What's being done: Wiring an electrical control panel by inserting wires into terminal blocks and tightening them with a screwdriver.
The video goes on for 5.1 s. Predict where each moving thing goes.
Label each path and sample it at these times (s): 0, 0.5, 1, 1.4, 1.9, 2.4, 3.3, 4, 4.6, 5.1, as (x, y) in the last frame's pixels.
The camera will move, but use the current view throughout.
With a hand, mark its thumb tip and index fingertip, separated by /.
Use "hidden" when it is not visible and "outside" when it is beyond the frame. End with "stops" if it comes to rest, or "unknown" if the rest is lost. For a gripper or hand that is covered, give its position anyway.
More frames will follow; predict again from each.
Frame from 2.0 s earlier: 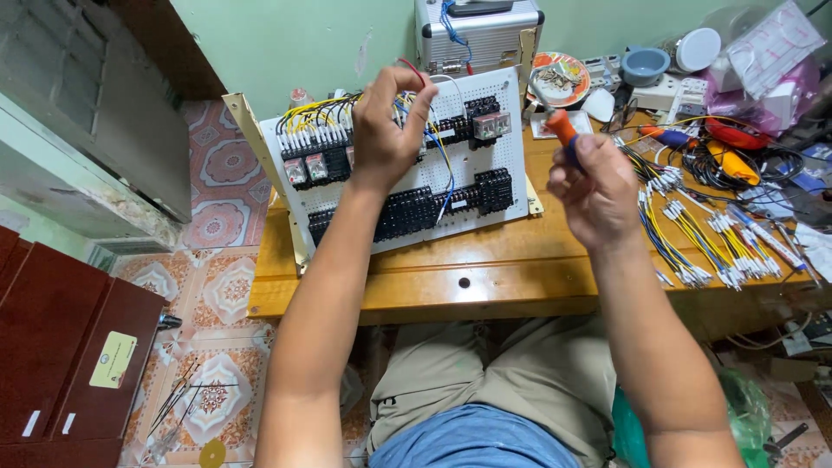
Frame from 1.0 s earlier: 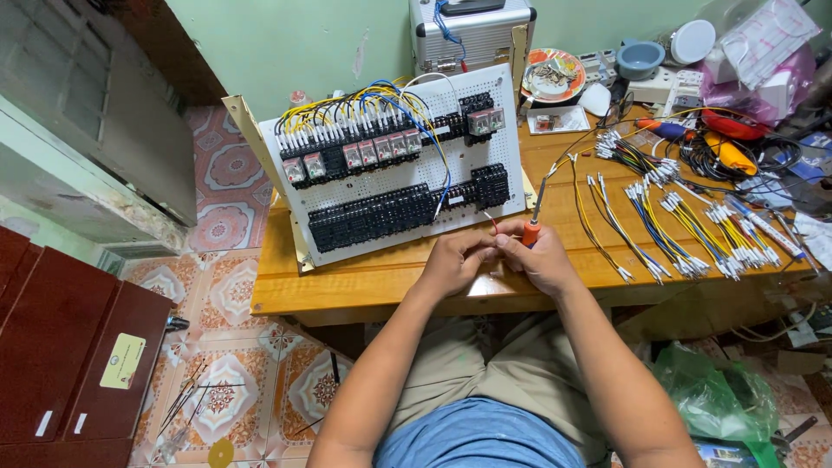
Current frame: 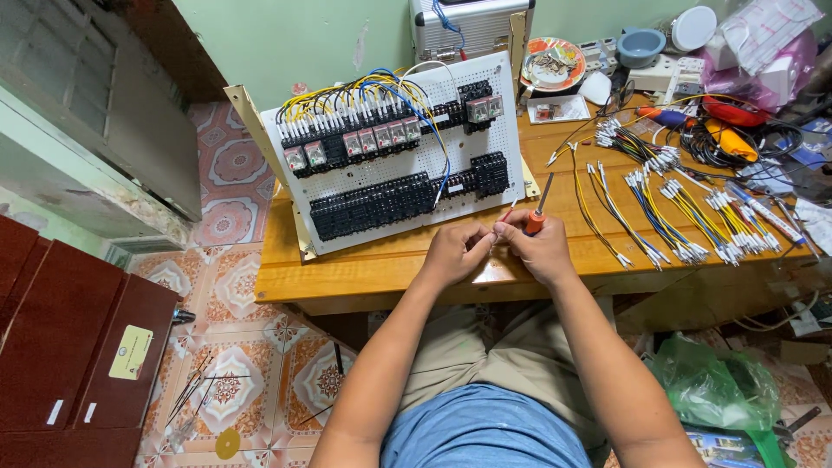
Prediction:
orange and blue screwdriver: (536, 220) (541, 216) (545, 214) (549, 214) (551, 214) (554, 213) (561, 214) (563, 214) (562, 215) (555, 217)
right hand: (494, 223)/(497, 219) (499, 221)/(501, 215) (502, 218)/(505, 213) (505, 215)/(509, 211) (506, 215)/(510, 208) (509, 213)/(514, 208) (517, 209)/(520, 206) (518, 211)/(524, 204) (517, 214)/(524, 207) (509, 222)/(516, 212)

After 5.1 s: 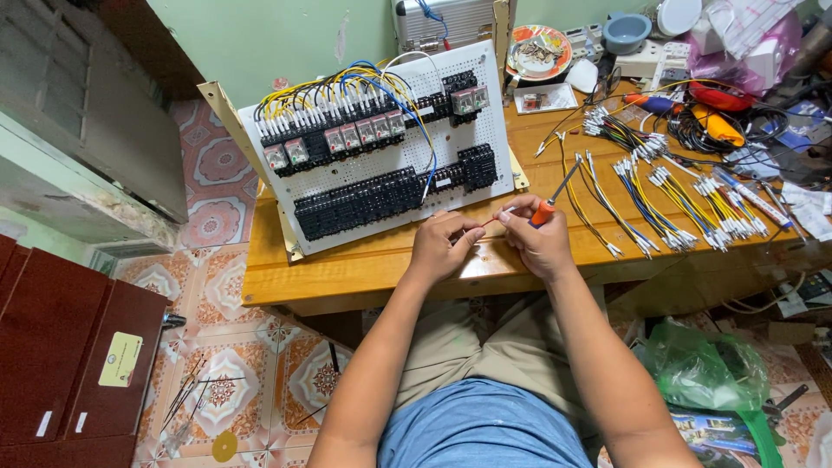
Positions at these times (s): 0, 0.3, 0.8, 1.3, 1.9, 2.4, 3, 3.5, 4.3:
orange and blue screwdriver: (545, 209) (546, 209) (548, 210) (553, 206) (562, 218) (566, 254) (733, 134) (693, 125) (661, 132)
short red wire: (487, 222) (488, 223) (489, 222) (489, 216) (504, 229) (519, 259) (699, 164) hidden hidden
left hand: (483, 230)/(481, 230) (485, 231)/(479, 232) (483, 231)/(477, 234) (477, 225)/(477, 223) (486, 232)/(484, 234) (506, 257)/(504, 247) (507, 247)/(501, 232) stops
right hand: (499, 216)/(506, 205) (499, 218)/(505, 208) (506, 211)/(508, 205) (510, 204)/(513, 198) (535, 227)/(532, 222) (553, 274)/(554, 268) (692, 151)/(698, 157) (660, 142)/(670, 145) (644, 143)/(653, 142)

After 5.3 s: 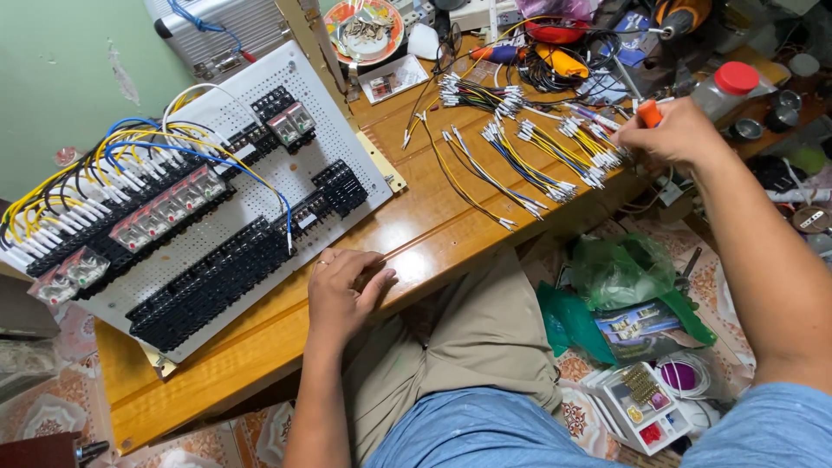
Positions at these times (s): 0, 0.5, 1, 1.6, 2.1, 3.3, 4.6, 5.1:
orange and blue screwdriver: (647, 112) (630, 124) (521, 61) (514, 65) (508, 88) (252, 150) hidden hidden
white wire: (203, 86) (203, 86) (203, 86) (203, 86) (203, 86) (220, 89) (232, 82) (232, 83)
left hand: (392, 270)/(382, 260) (392, 269)/(383, 262) (388, 269)/(378, 262) (388, 270)/(376, 260) (376, 267)/(368, 258) (213, 103)/(196, 92) (230, 104)/(219, 93) (228, 103)/(215, 95)
right hand: (616, 139)/(622, 140) (599, 149)/(609, 151) (504, 89)/(512, 90) (497, 91)/(505, 87) (508, 111)/(515, 85) (265, 154)/(259, 147) (255, 141)/(220, 141) (243, 141)/(220, 143)

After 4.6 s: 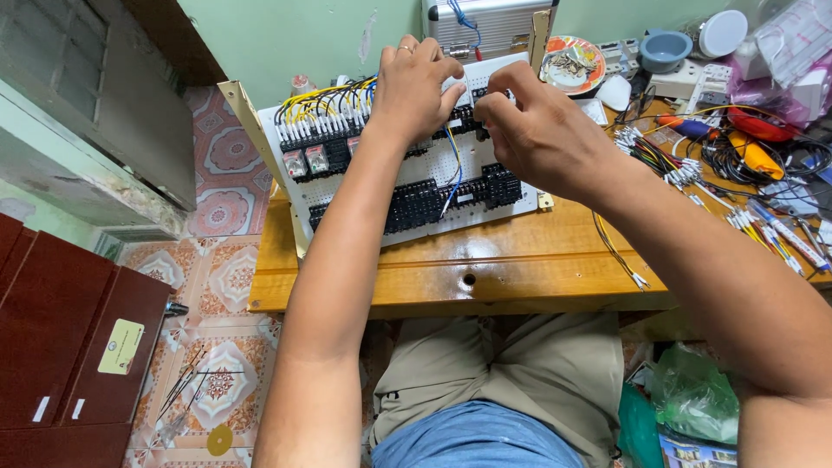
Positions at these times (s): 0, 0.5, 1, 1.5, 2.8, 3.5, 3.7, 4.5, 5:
white wire: (463, 72) (462, 72) (463, 73) (459, 68) (422, 32) (416, 36) (415, 37) (431, 53) (431, 53)
blue and yellow wire pair: (451, 138) (451, 138) (451, 138) (451, 138) (451, 138) (451, 138) (451, 138) (421, 99) (425, 86)
left hand: (465, 86)/(460, 76) (465, 85)/(457, 76) (463, 82)/(456, 71) (460, 81)/(453, 74) (409, 62)/(414, 70) (405, 64)/(411, 70) (405, 64)/(410, 70) (406, 103)/(410, 78) (399, 76)/(399, 71)
right hand: (502, 118)/(487, 108) (496, 115)/(485, 110) (500, 124)/(481, 112) (487, 124)/(487, 116) (496, 129)/(493, 115) (491, 123)/(496, 103) stops

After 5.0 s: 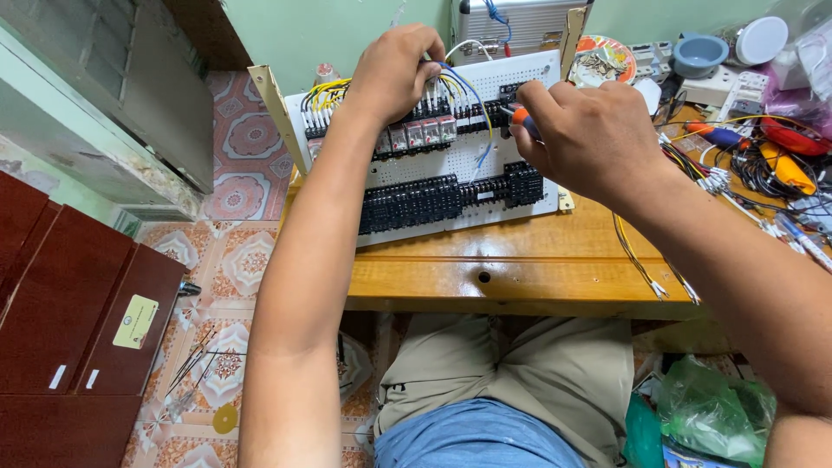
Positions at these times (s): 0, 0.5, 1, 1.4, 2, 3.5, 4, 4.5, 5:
orange and blue screwdriver: (519, 116) (522, 118) (612, 72) (639, 84) (581, 107) (449, 119) (443, 117) (441, 123) hidden
white wire: (468, 42) (468, 42) (468, 42) (468, 42) (468, 42) (466, 43) (464, 44) (465, 16) (443, 105)
blue and yellow wire pair: (462, 78) (486, 37) (544, 9) (508, 44) (473, 50) (450, 48) stops
left hand: (434, 67)/(435, 62) (445, 37)/(461, 35) (460, 8)/(450, 11) (473, 42)/(471, 41) (440, 61)/(433, 62) (462, 38)/(444, 76) (460, 36)/(446, 70) (449, 23)/(450, 55) unknown
right hand: (525, 117)/(539, 104) (517, 119)/(535, 110) (615, 49)/(657, 59) (652, 59)/(686, 66) (586, 87)/(618, 89) (438, 126)/(467, 119) (455, 130)/(448, 134) (452, 132)/(447, 139) (467, 120)/(451, 108)

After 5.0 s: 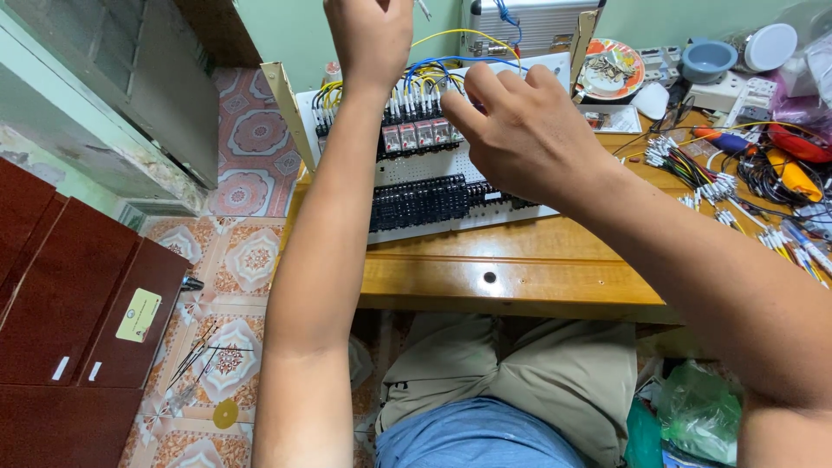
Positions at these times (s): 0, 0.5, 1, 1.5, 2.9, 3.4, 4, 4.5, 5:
orange and blue screwdriver: hidden hidden hidden hidden (520, 272) (525, 262) (529, 282) (530, 263) (545, 281)
white wire: (454, 103) (426, 204) (467, 237) (477, 250) (487, 276) (488, 280) (486, 280) (493, 263) (506, 275)
right hand: (479, 117)/(463, 105) (460, 122)/(471, 105) (466, 124)/(482, 109) (461, 127)/(472, 106) (515, 287)/(518, 276) (520, 274)/(527, 266) (526, 291)/(534, 288) (528, 277)/(536, 267) (540, 288)/(546, 284)

